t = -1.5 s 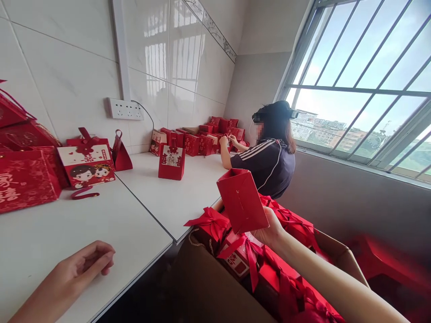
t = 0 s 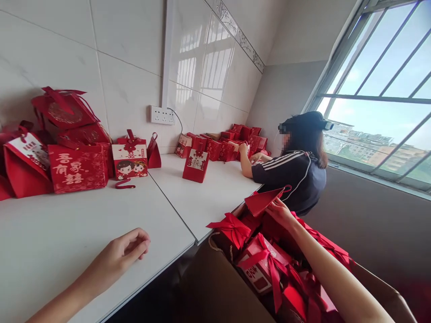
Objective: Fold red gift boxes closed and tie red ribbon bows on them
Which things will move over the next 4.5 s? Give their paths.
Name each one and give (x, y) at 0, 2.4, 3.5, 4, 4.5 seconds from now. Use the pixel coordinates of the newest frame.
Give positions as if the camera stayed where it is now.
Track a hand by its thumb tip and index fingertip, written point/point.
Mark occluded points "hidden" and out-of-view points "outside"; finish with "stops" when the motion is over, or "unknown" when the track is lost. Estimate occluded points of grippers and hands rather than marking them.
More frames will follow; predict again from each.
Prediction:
red triangular gift box with ribbon loop: (263, 201) (240, 223) hidden hidden hidden
red gift box with window and white flap: (196, 165) (196, 165) (81, 240) (89, 222) (86, 239)
left hand: (151, 241)/(145, 250) (149, 243)/(143, 253) (61, 204)/(73, 193) (57, 207)/(49, 211) (50, 211)/(57, 207)
right hand: (267, 204)/(267, 198) (199, 160)/(200, 156) (65, 202)/(67, 182) (87, 193)/(92, 189) (82, 203)/(90, 199)

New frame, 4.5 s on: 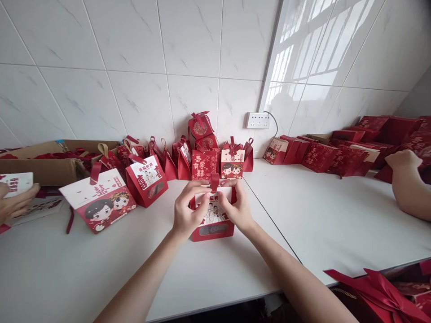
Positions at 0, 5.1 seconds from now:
right hand: (220, 192)/(224, 190) (213, 192)/(215, 186)

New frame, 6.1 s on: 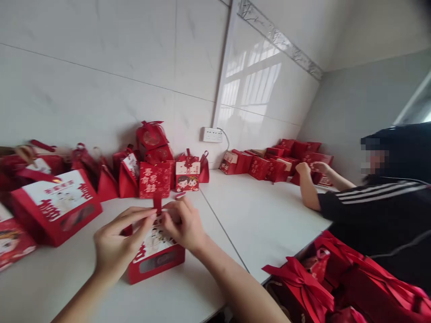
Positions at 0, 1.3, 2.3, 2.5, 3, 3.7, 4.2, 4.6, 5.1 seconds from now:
right hand: (164, 215)/(164, 210) (164, 217)/(164, 211) (167, 214)/(166, 214) (168, 214)/(167, 214) (167, 217)/(165, 216) (169, 214)/(166, 216) (167, 216)/(168, 217) (172, 217)/(172, 218) (172, 217)/(172, 218)

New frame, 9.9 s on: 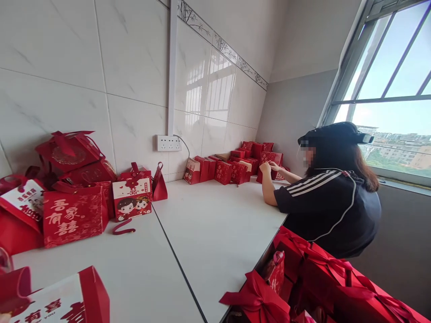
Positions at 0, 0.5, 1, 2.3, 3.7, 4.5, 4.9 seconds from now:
red gift box with window and white flap: hidden hidden outside outside (113, 271) (84, 262) (85, 251)

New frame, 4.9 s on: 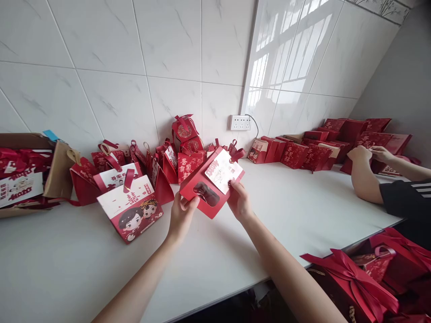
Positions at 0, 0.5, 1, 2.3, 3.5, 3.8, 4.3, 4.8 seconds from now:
red gift box with window and white flap: (213, 182) (213, 184) (222, 195) (216, 192) (218, 193) (191, 219) (202, 226) (205, 226)
left hand: (198, 195)/(193, 187) (202, 199)/(192, 186) (211, 212)/(195, 187) (218, 215)/(213, 202) unknown
right hand: (231, 179)/(225, 174) (229, 180)/(225, 175) (233, 182)/(226, 177) (231, 181)/(228, 175) (234, 180)/(230, 178) (205, 205)/(202, 199) (210, 201)/(207, 198) (211, 200)/(209, 201)

